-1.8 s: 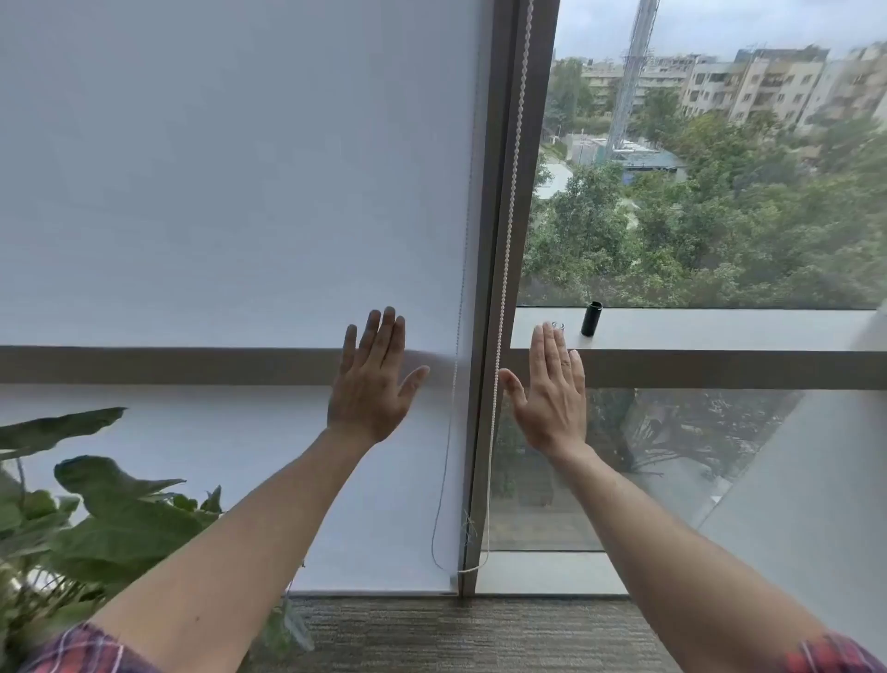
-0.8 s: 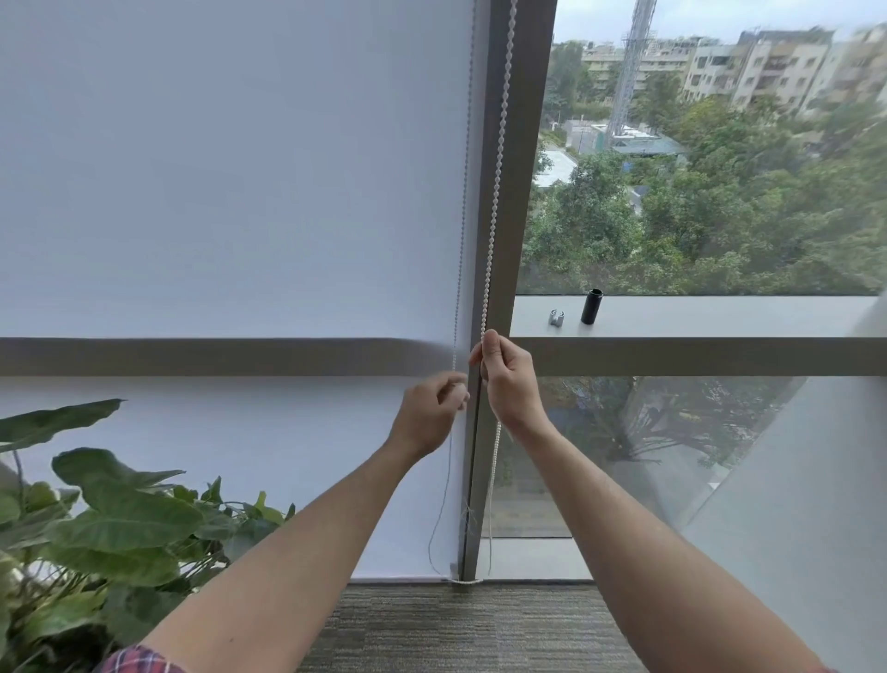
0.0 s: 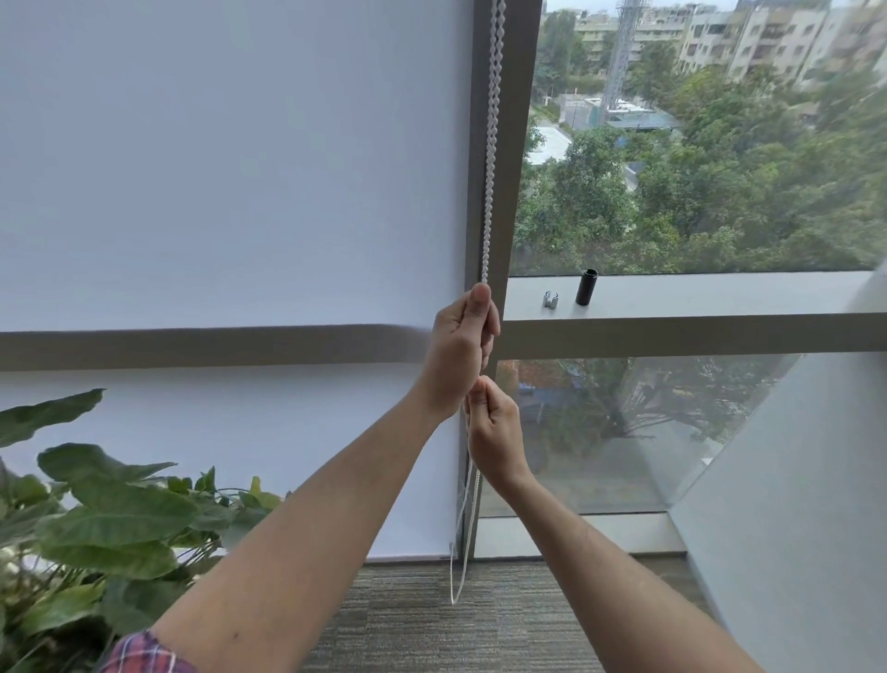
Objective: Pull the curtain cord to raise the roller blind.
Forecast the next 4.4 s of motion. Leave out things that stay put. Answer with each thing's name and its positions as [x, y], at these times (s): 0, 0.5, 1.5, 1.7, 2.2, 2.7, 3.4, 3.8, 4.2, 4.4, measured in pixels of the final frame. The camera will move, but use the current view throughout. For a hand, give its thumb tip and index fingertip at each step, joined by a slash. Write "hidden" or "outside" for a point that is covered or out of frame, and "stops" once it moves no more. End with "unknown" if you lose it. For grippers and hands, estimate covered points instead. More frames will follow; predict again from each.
white beaded cord loop: [485, 282] [473, 331] [485, 314] [478, 325] [471, 288] [472, 330] [496, 274] [476, 316] [471, 248] [469, 267]
white roller blind: [231, 279] [231, 286] [234, 280] [230, 277] [230, 271] [231, 269] [237, 264] [233, 255] stops
left hand: [482, 285]/[493, 331] [470, 344]/[477, 384] [454, 385]/[476, 387] [451, 304]/[485, 308] [471, 296]/[498, 326] [471, 375]/[485, 406] [469, 426]/[498, 393] [455, 269]/[490, 267] [466, 255]/[494, 282] [465, 283]/[485, 310]
right hand: [474, 379]/[471, 410] [502, 365]/[491, 344] [483, 319]/[467, 357] [474, 354]/[458, 389] [469, 381]/[455, 416] [499, 264]/[454, 272] [500, 276]/[475, 321] [476, 347]/[458, 383] [473, 356]/[452, 381] [504, 304]/[467, 313]

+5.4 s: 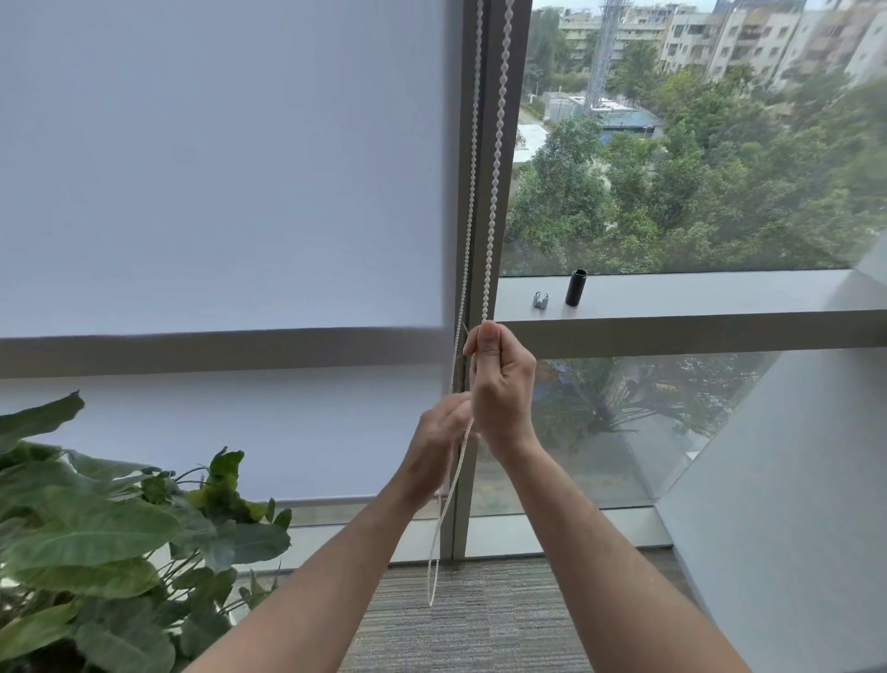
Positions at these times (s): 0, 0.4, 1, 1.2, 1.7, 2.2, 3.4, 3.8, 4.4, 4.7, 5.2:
white beaded cord loop: [486, 312] [469, 334] [452, 335] [460, 325] [473, 346] [488, 303] [464, 298] [477, 251] [496, 222] [493, 235] [466, 170]
white roller blind: [224, 253] [221, 245] [226, 236] [221, 234] [207, 229] [199, 212] [175, 185] [175, 174] [188, 163] [194, 167] [180, 143]
left hand: [472, 403]/[497, 413] [457, 303]/[492, 309] [447, 364]/[461, 389] [454, 363]/[468, 391] [463, 410]/[478, 441] [430, 324]/[454, 284] [450, 159]/[480, 200] [474, 272]/[498, 306] [485, 383]/[511, 412] [424, 283]/[472, 298] [458, 184]/[488, 221]
right hand: [488, 319]/[469, 351] [467, 396]/[454, 418] [473, 382]/[460, 366] [474, 300]/[438, 303] [492, 210]/[472, 261] [487, 316]/[472, 361] [519, 277]/[460, 290] [517, 18]/[438, 74] [496, 232]/[481, 290] [491, 245]/[464, 293] [460, 320]/[454, 367]

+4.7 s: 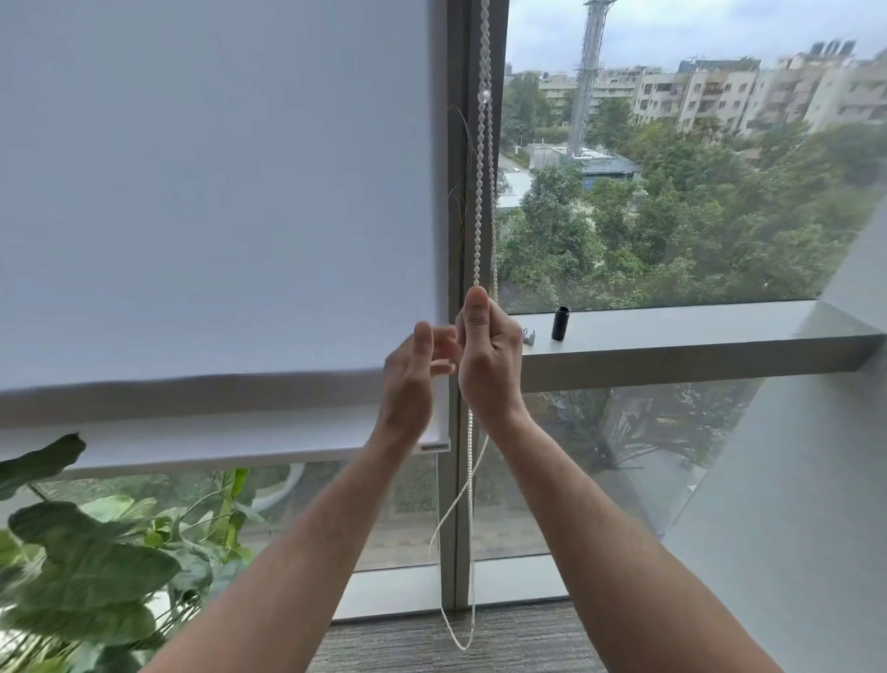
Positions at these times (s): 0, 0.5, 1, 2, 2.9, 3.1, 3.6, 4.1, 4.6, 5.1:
white beaded cord loop: [477, 280] [451, 227] [458, 317] [482, 273] [460, 297] [473, 179] [487, 237] [469, 135] [478, 219] [493, 88]
white roller blind: [223, 232] [214, 214] [216, 205] [213, 183] [192, 118] [191, 117] [188, 80] [146, 11] outside outside
left hand: [418, 323]/[462, 335] [445, 239]/[472, 269] [458, 340]/[476, 369] [439, 248]/[479, 260] [455, 328]/[477, 355] [465, 338]/[477, 363] [422, 243]/[461, 258] [468, 150]/[491, 195] [468, 271]/[489, 303] [416, 230]/[464, 258]
right hand: [476, 289]/[453, 330] [452, 355]/[447, 399] [497, 216]/[447, 263] [479, 293]/[466, 342] [488, 206]/[445, 238] [474, 183]/[458, 243] [481, 252]/[465, 292] [488, 255]/[446, 280] outside [491, 116]/[457, 162]

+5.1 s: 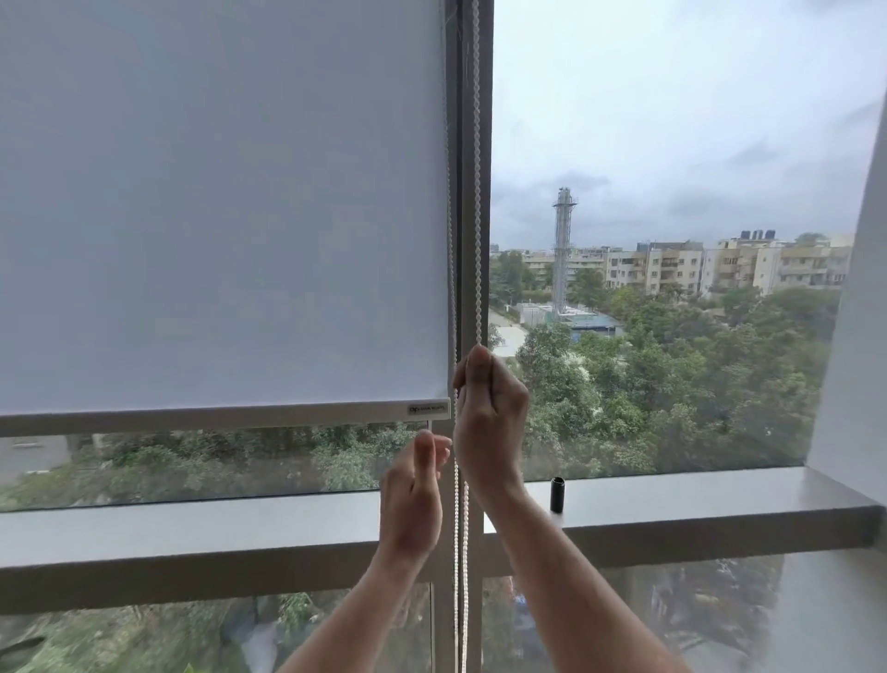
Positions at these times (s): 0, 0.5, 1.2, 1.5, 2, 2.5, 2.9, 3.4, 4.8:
white beaded cord loop: [478, 336] [469, 253] [467, 311] [470, 374] [467, 282] [459, 343] [453, 228] [462, 253] [487, 82]
white roller blind: [223, 214] [208, 171] [186, 108] [183, 97] [178, 52] outside outside outside outside
left hand: [420, 434]/[460, 449] [467, 263]/[506, 283] [467, 382]/[495, 412] [471, 418]/[492, 447] [423, 313]/[475, 329] [453, 161]/[489, 195] [452, 260]/[487, 294] [459, 292]/[494, 325] outside
right hand: [478, 352]/[453, 385] [470, 429]/[449, 468] [497, 272]/[449, 286] [476, 200]/[451, 242] [469, 301]/[441, 346] [454, 372]/[448, 420] [496, 269]/[440, 279] [477, 61]/[443, 97] [533, 108]/[466, 138]

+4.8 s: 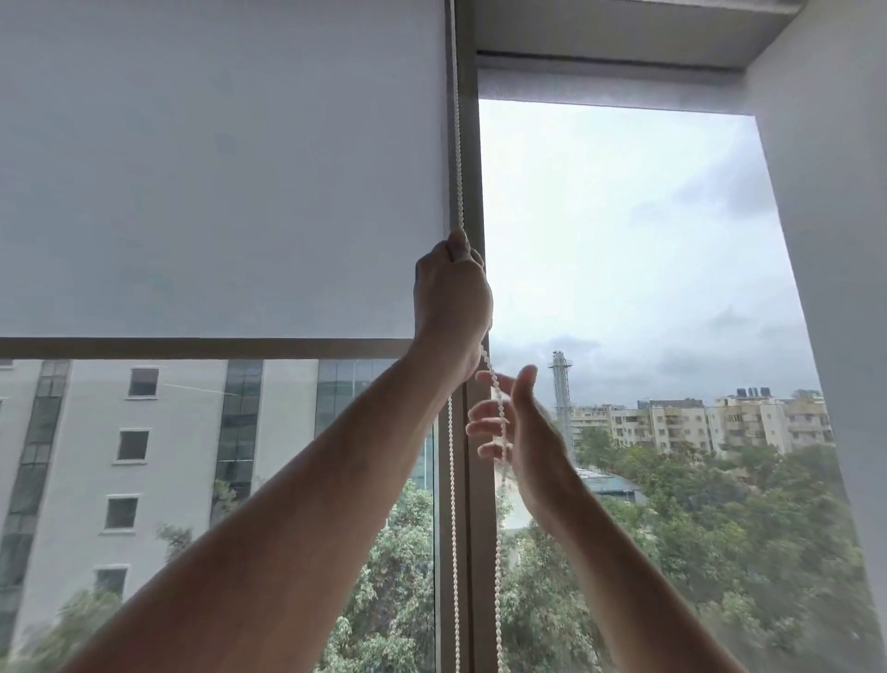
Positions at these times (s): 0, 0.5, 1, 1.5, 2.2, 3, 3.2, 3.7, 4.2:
white beaded cord loop: [485, 358] [485, 345] [481, 320] [490, 275] [472, 222] [471, 263] [483, 146] [476, 239] [483, 140]
white roller blind: [223, 179] [224, 132] [231, 115] [208, 53] [188, 10] outside outside outside outside
left hand: [455, 236]/[481, 274] [480, 367]/[512, 416] [439, 335]/[472, 351] [466, 159]/[487, 189] [476, 248]/[499, 277] [424, 235]/[460, 289] [435, 154]/[455, 204] [466, 123]/[496, 120] [482, 176]/[519, 206]
right hand: [520, 371]/[470, 383] [470, 216]/[446, 240] [494, 211]/[484, 214] [482, 295]/[464, 343] [530, 212]/[482, 251] [482, 139]/[453, 145] [485, 182]/[458, 194] [477, 263]/[454, 303] [517, 143]/[475, 187]

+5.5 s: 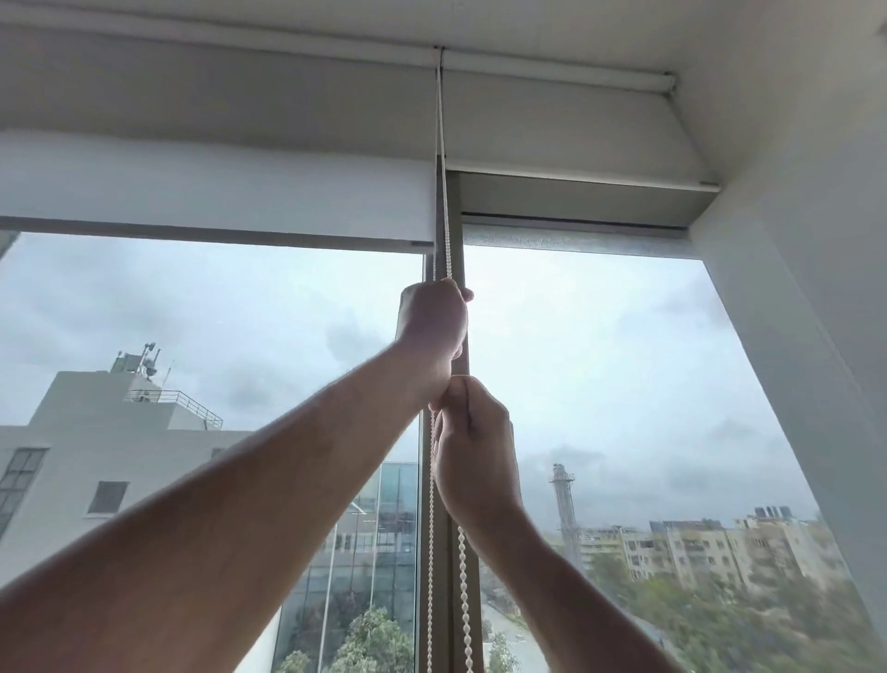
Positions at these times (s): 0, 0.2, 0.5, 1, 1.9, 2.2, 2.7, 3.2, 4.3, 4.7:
white beaded cord loop: [449, 275] [469, 399] [456, 330] [451, 387] [451, 388] [452, 392] [463, 371] [457, 331] [457, 346] [436, 356]
white roller blind: [218, 144] [210, 144] [213, 144] [192, 126] [227, 120] [221, 115] [206, 105] [193, 97] [188, 78] [169, 73]
left hand: [446, 294]/[468, 296] [450, 298]/[492, 291] [453, 356]/[490, 371] [453, 399]/[472, 439] [453, 313]/[469, 324] [429, 309]/[454, 315] [458, 397]/[482, 439] [427, 445]/[459, 493] [454, 374]/[492, 387] [429, 372]/[469, 399]
right hand: [458, 385]/[438, 419] [473, 370]/[457, 400] [492, 307]/[454, 334] [458, 325]/[434, 298] [450, 417]/[424, 442] [465, 388]/[431, 413] [468, 294]/[438, 317] [458, 365]/[429, 371] [484, 345]/[436, 381] [438, 331]/[415, 334]

